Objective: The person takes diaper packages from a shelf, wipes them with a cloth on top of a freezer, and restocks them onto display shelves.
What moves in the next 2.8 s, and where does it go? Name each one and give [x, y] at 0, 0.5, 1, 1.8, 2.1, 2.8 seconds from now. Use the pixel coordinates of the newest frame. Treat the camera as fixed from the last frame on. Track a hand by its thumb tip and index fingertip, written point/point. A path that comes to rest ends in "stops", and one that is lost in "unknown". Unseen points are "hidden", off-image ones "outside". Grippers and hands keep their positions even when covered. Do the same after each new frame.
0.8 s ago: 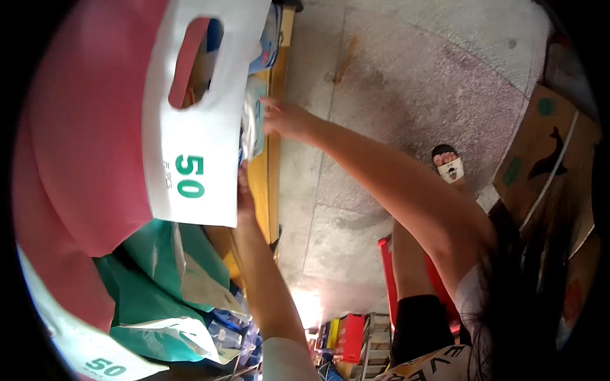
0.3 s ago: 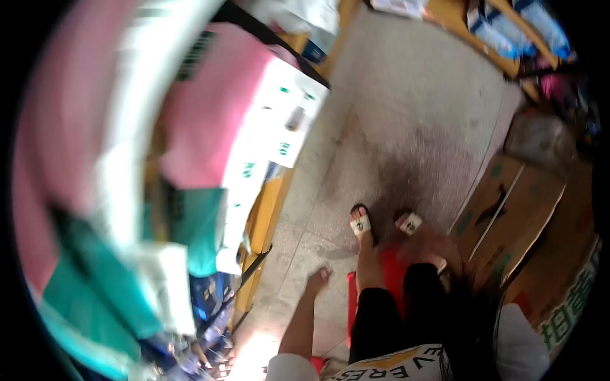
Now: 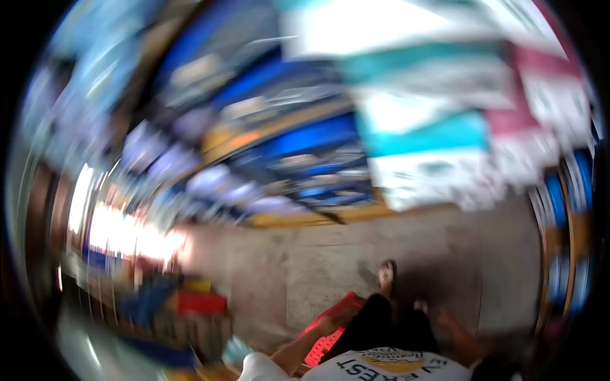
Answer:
red plastic stool: [329, 331] [316, 340] hidden hidden hidden hidden
left hand: [344, 320]/[344, 317] [313, 343]/[318, 346] [232, 314]/[239, 313] [146, 287]/[148, 286] [138, 268]/[137, 267] [160, 203]/[161, 197]
right hand: [434, 316]/[436, 311] [299, 233]/[301, 231] [240, 260]/[243, 255] [184, 254]/[188, 251] [190, 233]/[193, 232] [180, 189]/[183, 189]

